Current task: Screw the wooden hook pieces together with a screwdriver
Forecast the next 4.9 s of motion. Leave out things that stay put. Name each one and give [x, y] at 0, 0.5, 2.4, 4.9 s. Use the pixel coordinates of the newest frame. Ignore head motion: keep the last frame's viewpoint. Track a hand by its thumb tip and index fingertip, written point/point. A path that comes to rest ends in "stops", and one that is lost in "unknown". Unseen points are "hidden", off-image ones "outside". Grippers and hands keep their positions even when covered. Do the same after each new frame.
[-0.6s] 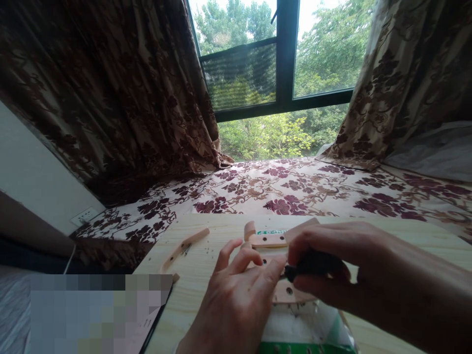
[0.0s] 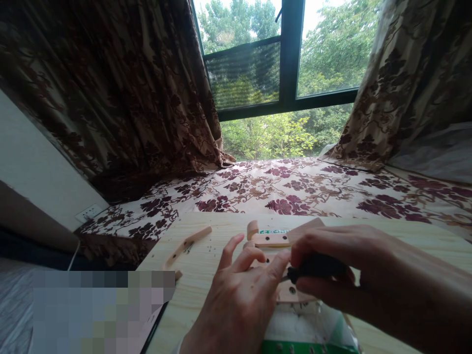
left hand: [269, 278]/[291, 251] [271, 281]/[287, 252] [267, 318]/[259, 276] unknown

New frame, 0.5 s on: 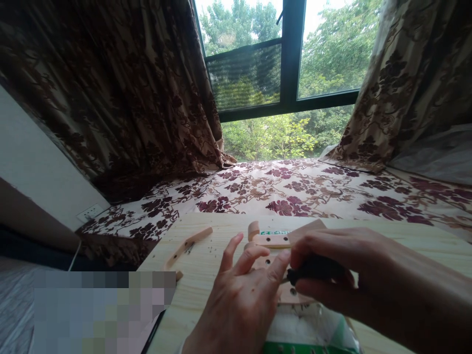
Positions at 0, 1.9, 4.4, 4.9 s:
black-handled screwdriver: [304, 271] [302, 271] [296, 268] [292, 263]
left hand: [272, 282]/[288, 253] [268, 319]/[260, 277] unknown
right hand: [296, 287]/[297, 282] [297, 283]/[300, 295] [286, 271]/[299, 282] [286, 263]/[293, 272]

